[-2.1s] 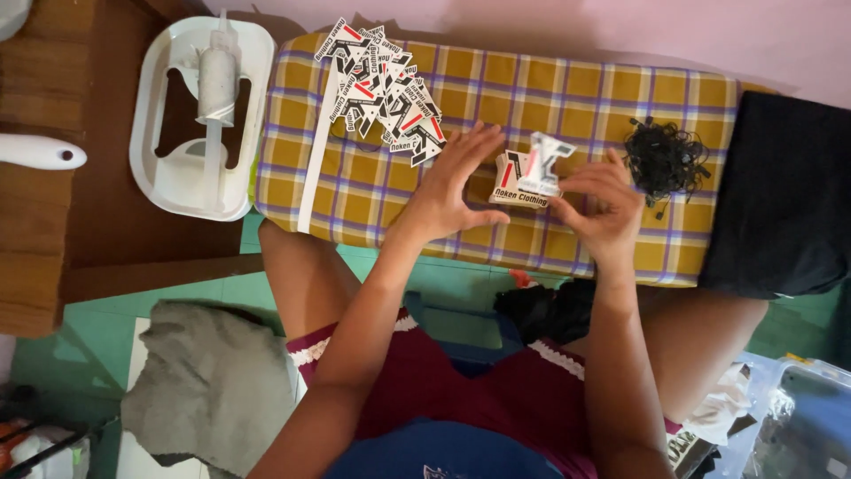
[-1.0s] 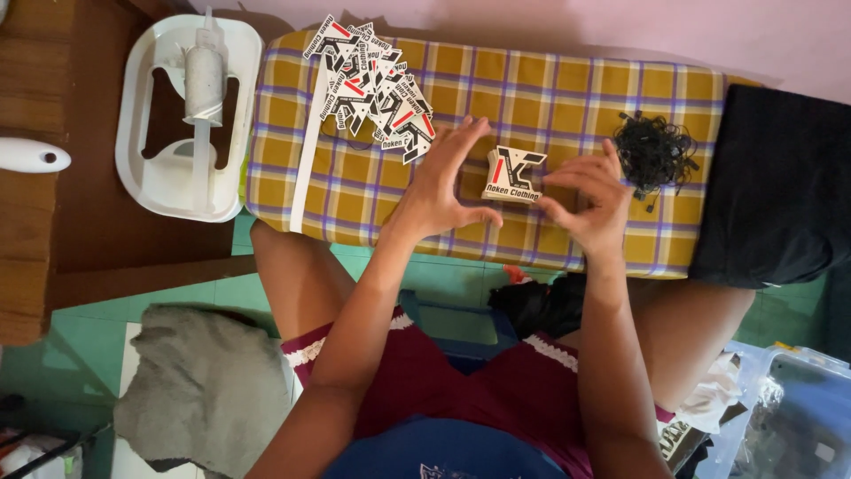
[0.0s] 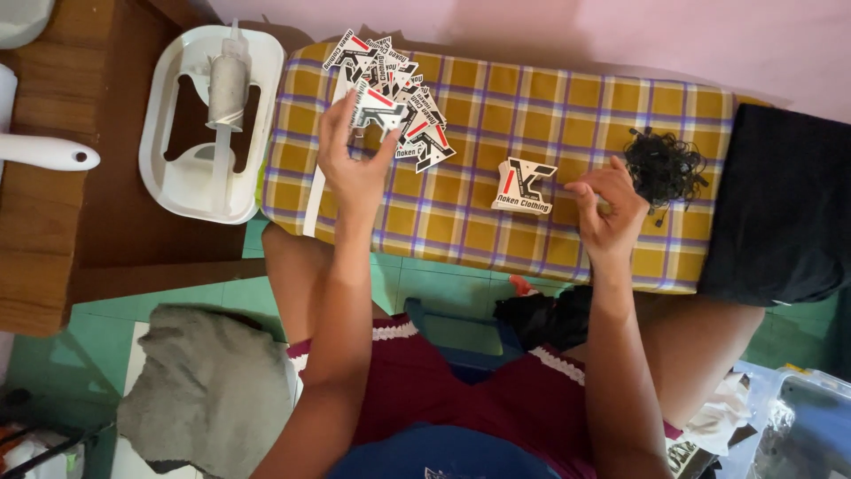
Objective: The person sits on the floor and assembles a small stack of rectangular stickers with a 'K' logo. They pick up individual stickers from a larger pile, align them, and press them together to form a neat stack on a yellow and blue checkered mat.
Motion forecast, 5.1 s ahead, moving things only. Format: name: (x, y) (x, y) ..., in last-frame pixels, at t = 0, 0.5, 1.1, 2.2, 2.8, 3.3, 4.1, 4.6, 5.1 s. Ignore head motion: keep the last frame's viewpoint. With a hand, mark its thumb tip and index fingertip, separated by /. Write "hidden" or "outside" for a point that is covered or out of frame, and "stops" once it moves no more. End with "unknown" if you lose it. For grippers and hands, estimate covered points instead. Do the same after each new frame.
stack of K logo stickers: (524, 188) (524, 188) (524, 188) (524, 187) (524, 188) (523, 188) (518, 188) (517, 190) (507, 202)
K logo sticker: (378, 109) (455, 139) (528, 181) (527, 183) hidden hidden hidden hidden hidden
left hand: (391, 126)/(353, 91) (442, 144)/(437, 134) (529, 206)/(529, 210) (517, 221)/(510, 161) (523, 234)/(526, 160) (517, 216)/(521, 175) (517, 215)/(517, 174) (513, 238)/(515, 150) (499, 205)/(507, 171)
right hand: (578, 183)/(567, 190) (553, 194)/(561, 189) (534, 207)/(553, 189) (535, 208)/(548, 200) (520, 217)/(546, 180) (522, 215)/(536, 189) (515, 221)/(529, 197) (513, 227)/(524, 199) (498, 230)/(521, 208)

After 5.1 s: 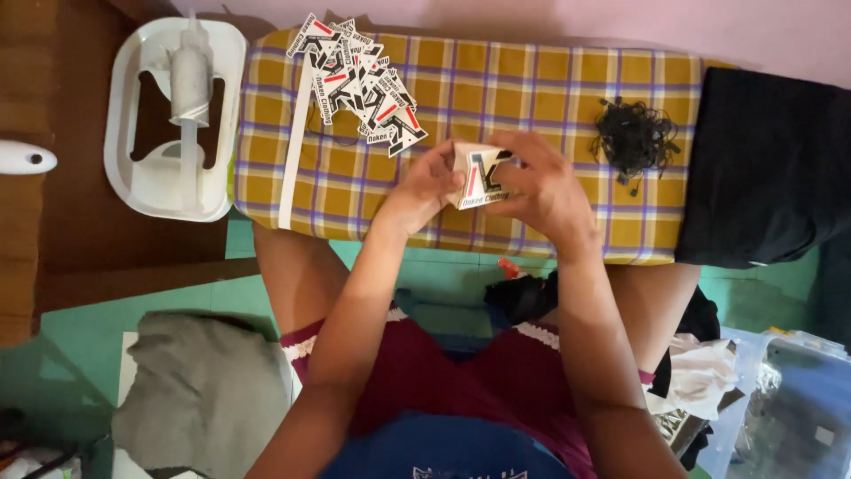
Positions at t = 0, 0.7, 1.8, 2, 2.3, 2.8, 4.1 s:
stack of K logo stickers: (480, 176) (458, 173) (472, 193) (473, 194) (472, 194) (470, 195) (479, 187)
left hand: (471, 179)/(478, 145) (455, 169)/(475, 137) (489, 190)/(476, 128) (495, 190)/(485, 126) (488, 191)/(475, 127) (492, 189)/(489, 142) (499, 184)/(497, 135)
right hand: (472, 205)/(493, 181) (457, 203)/(483, 154) (451, 213)/(464, 162) (452, 216)/(464, 164) (448, 211)/(466, 158) (447, 213)/(463, 158) (455, 205)/(469, 158)

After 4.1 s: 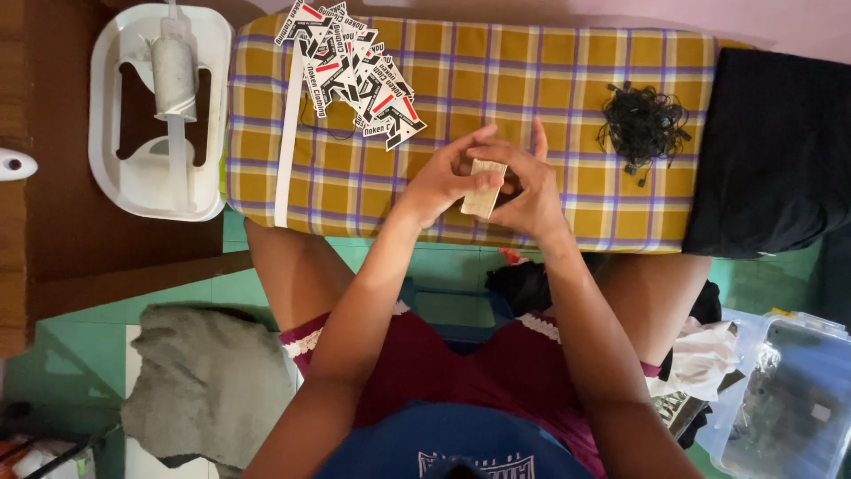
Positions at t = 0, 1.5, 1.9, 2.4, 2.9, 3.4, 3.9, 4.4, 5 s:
stack of K logo stickers: (484, 188) (497, 155) (503, 154) (501, 155) (495, 154) (500, 155) (506, 151) stops
left hand: (504, 184)/(501, 130) (489, 173)/(488, 138) (491, 171)/(498, 160) (495, 175)/(501, 149) (470, 173)/(440, 112) (499, 146)/(457, 106) (482, 136)/(469, 94) (482, 140)/(475, 98) (483, 141)/(478, 100)
right hand: (459, 205)/(473, 157) (501, 176)/(510, 137) (502, 174)/(510, 137) (500, 174)/(507, 136) (502, 175)/(511, 133) (502, 176)/(508, 137) (506, 177)/(517, 127) (518, 158)/(516, 131) (505, 181)/(510, 133)

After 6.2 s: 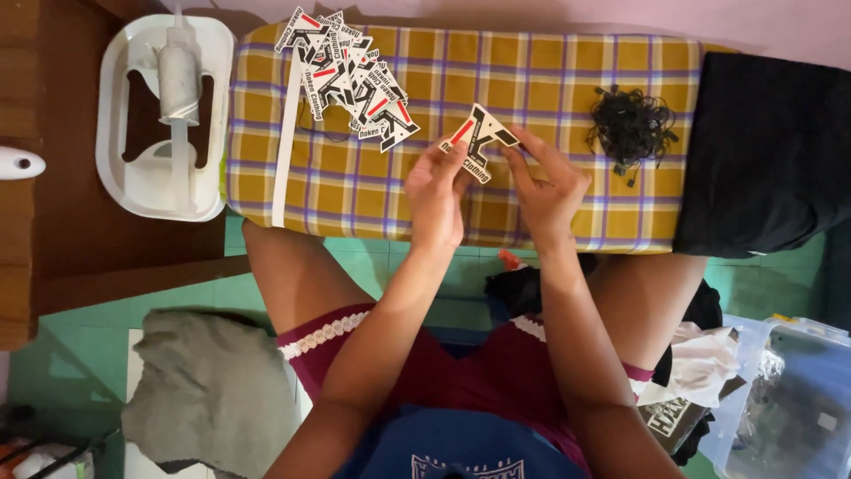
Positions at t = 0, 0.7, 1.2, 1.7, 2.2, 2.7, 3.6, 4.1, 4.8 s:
stack of K logo stickers: (479, 142) (495, 153) (472, 147) (478, 151) (502, 146) (489, 144) (497, 150) stops
K logo sticker: hidden hidden hidden hidden hidden hidden hidden (340, 79) (380, 121)
left hand: (466, 142)/(456, 140) (506, 176)/(474, 153) (471, 160)/(447, 150) (489, 168)/(460, 158) (481, 162)/(462, 139) (384, 144)/(391, 141) (326, 117)/(324, 77) (339, 102)/(335, 59) (393, 141)/(386, 109)
right hand: (501, 148)/(512, 130) (509, 160)/(504, 135) (494, 193)/(501, 115) (480, 176)/(491, 120) (485, 177)/(504, 118) (485, 184)/(479, 115) (526, 152)/(550, 111) (531, 148)/(533, 134) (458, 447)/(446, 447)

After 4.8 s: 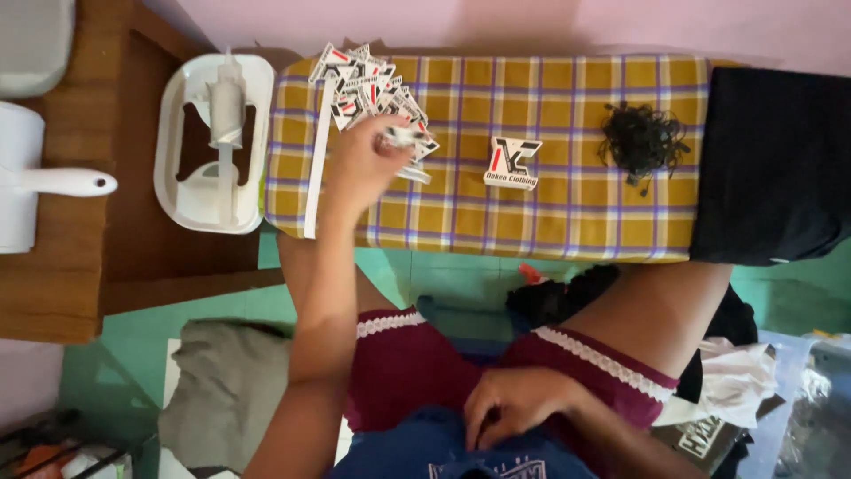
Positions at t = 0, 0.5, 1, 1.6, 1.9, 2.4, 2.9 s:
K logo sticker: (404, 137) (456, 193) stops
left hand: (416, 155)/(411, 126) (444, 167)/(440, 156) (368, 127)/(350, 91) (366, 134)/(342, 94) (372, 134)/(343, 97) (380, 125)/(342, 98) (367, 131)/(344, 100)
right hand: (478, 444)/(467, 444) (478, 476)/(484, 478) (469, 474)/(469, 465) (480, 469)/(495, 465) (474, 476)/(482, 468) (464, 477)/(473, 472) outside/(510, 475)

